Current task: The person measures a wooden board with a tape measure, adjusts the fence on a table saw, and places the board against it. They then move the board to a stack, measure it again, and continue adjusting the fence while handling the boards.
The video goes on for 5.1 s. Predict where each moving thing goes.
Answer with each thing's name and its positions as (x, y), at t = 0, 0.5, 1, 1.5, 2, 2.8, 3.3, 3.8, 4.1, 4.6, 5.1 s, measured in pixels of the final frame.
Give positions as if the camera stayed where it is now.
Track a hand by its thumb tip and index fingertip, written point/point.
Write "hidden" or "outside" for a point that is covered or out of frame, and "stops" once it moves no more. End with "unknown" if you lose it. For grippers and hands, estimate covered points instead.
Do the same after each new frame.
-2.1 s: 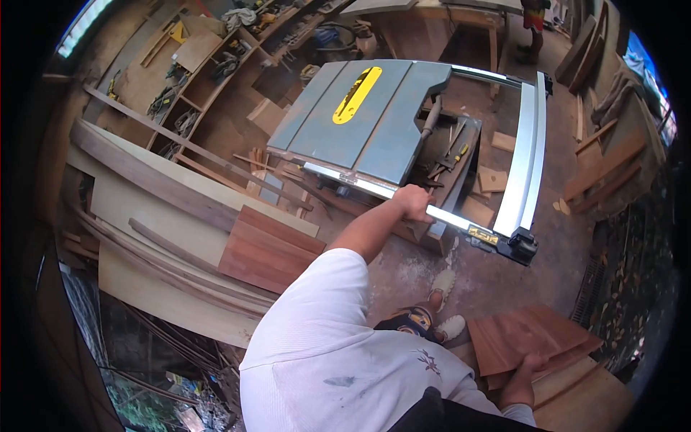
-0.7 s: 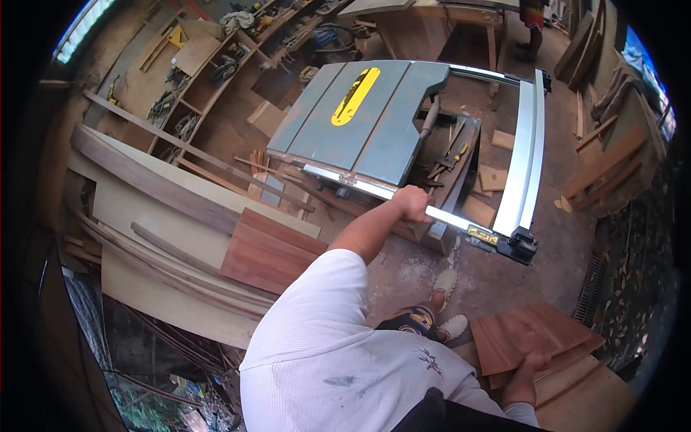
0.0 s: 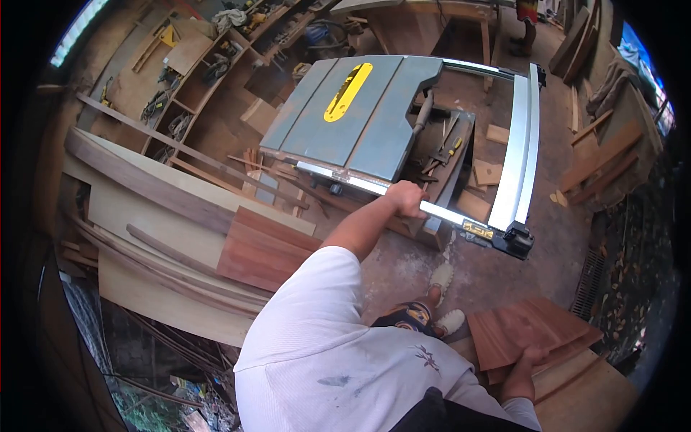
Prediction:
reddish wooden board with dark knot: (507, 337) (515, 334) (521, 327) (507, 335) (487, 337) (358, 297) (312, 213) (335, 191) (342, 193) (336, 181) (348, 186)
left hand: (424, 218)/(421, 202) (420, 214)/(419, 200) (432, 218)/(431, 207) (425, 216)/(425, 203) (405, 227)/(411, 209) (309, 299)/(310, 286) (280, 270)/(291, 279) (243, 223)/(252, 222) (238, 201)/(242, 200) (241, 194)/(245, 194) (285, 161)/(285, 162)
right hand: (537, 344)/(545, 349) (531, 357)/(534, 358) (532, 339)/(535, 343) (517, 346)/(522, 347) (476, 365)/(485, 365) (306, 306)/(313, 301) (202, 238)/(210, 228) (346, 201)/(353, 211) (387, 202)/(394, 209) (342, 165)/(358, 147) (311, 157)/(326, 130)

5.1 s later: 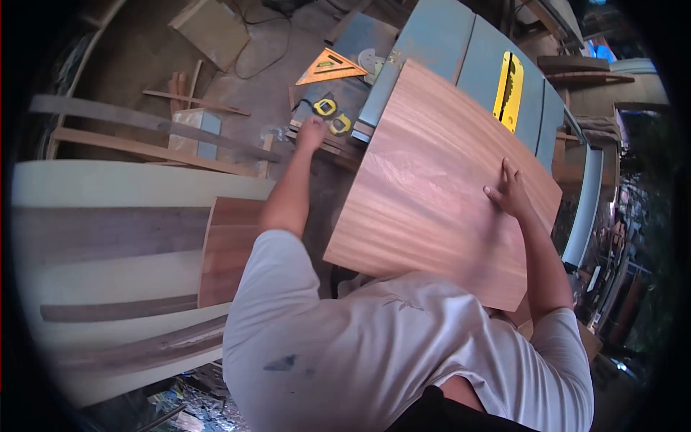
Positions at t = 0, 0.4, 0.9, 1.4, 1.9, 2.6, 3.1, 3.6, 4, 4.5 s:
yellow and black tape measure: (325, 107) (330, 106) (305, 123) (438, 191) (493, 242) (554, 279) (552, 273) stops
left hand: (329, 124)/(321, 122) (337, 115)/(324, 93) (290, 113)/(316, 106) (451, 201)/(459, 178) (492, 232)/(487, 223) (355, 133)/(346, 134) (368, 133)/(356, 131) stops
right hand: (486, 191)/(508, 159) (489, 189)/(509, 157) (489, 185)/(512, 159) (498, 194)/(520, 166) (492, 276)/(510, 229) (545, 285)/(552, 262) (546, 281)/(553, 261) stops

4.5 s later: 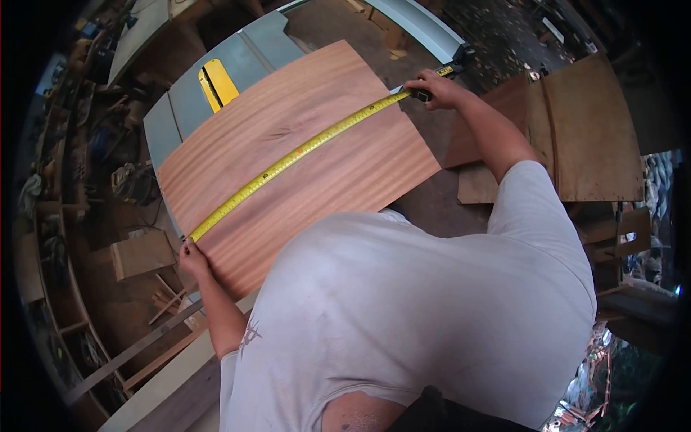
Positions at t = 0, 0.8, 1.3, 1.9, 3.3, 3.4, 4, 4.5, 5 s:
reddish wooden board with dark knot: (296, 164) (296, 164) (296, 164) (296, 164) (292, 172) (288, 173) (284, 169) (296, 186) (385, 167)
yellow and black tape measure: (421, 94) (422, 94) (418, 89) (231, 190) (200, 229) stops
left hand: (188, 238)/(189, 241) (188, 237)/(189, 242) (175, 242)/(179, 242) (184, 235)/(199, 201) (203, 231)/(203, 231) (200, 240)/(208, 237) (203, 258)/(211, 253) (190, 241)/(200, 243) (216, 225)/(230, 214)
right hand: (431, 103)/(407, 85) (431, 104)/(408, 86) (416, 100)/(400, 82) (206, 220)/(184, 192) (258, 150)/(249, 108) (258, 150)/(250, 108) (383, 101)/(392, 97) (400, 143)/(406, 144) (532, 217)/(530, 198)

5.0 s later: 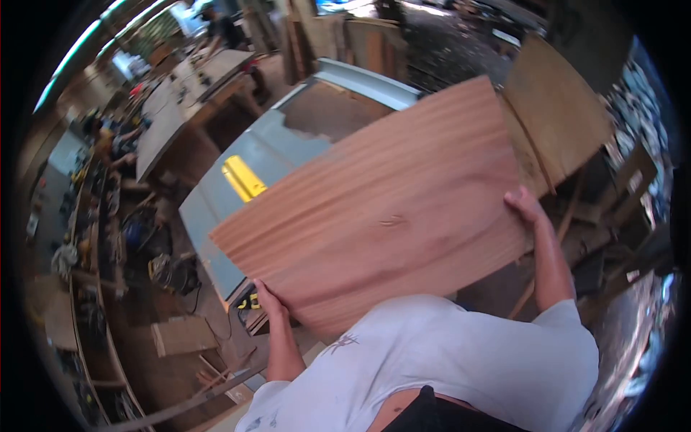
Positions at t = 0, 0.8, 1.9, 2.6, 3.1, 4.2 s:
reddish wooden board with dark knot: (383, 211) (558, 235) (512, 174) stops
plain reddish wooden board: (474, 140) (474, 140) (474, 140) (474, 140) (474, 140) (487, 134)
left hand: (257, 279)/(267, 272) (462, 212)/(457, 219) (418, 144)/(413, 139) (395, 156)/(375, 148) stops
right hand: (505, 197)/(502, 186) (622, 261)/(623, 251) (537, 226)/(541, 227) (514, 181)/(516, 182) (515, 203)/(518, 206) (497, 149)/(501, 144)

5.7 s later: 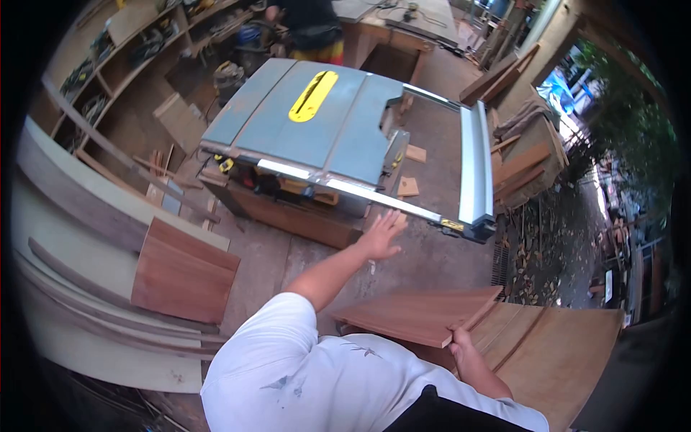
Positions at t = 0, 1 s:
plain reddish wooden board: (419, 313) (319, 297)
left hand: (395, 251)/(400, 225) (245, 332)/(251, 338)
right hand: (448, 326)/(448, 322) (260, 324)/(278, 319)

